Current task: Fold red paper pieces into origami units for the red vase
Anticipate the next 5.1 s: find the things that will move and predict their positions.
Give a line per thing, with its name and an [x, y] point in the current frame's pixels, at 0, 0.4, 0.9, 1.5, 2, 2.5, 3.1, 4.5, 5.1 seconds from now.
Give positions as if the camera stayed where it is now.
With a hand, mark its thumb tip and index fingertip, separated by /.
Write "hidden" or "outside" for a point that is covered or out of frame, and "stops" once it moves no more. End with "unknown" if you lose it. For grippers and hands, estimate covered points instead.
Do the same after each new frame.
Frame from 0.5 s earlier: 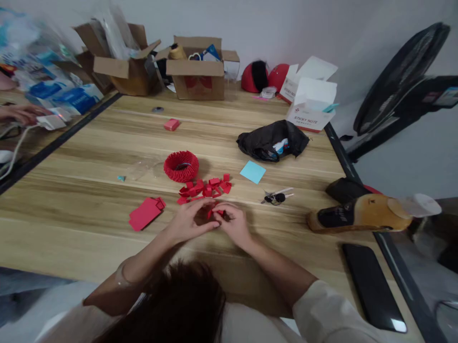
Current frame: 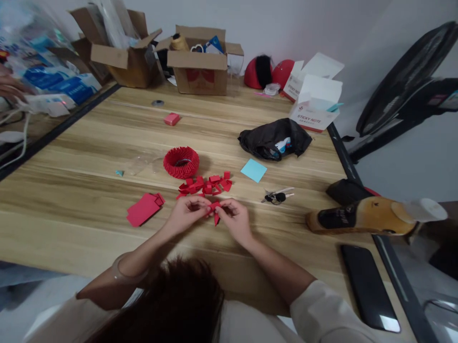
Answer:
left hand: [214, 209]/[213, 209] [211, 207]/[212, 205] [210, 208]/[209, 205] [211, 209]/[210, 206] [211, 208]/[209, 213] [212, 205]/[211, 208] [213, 210]/[212, 214] [211, 205]/[205, 205] [212, 207]/[204, 208]
right hand: [217, 208]/[217, 207] [217, 212]/[211, 212] [215, 216]/[206, 217] [212, 209]/[213, 212] [219, 207]/[214, 200] [214, 211]/[210, 210] [216, 206]/[219, 210] [219, 203]/[215, 203] [214, 210]/[216, 207]

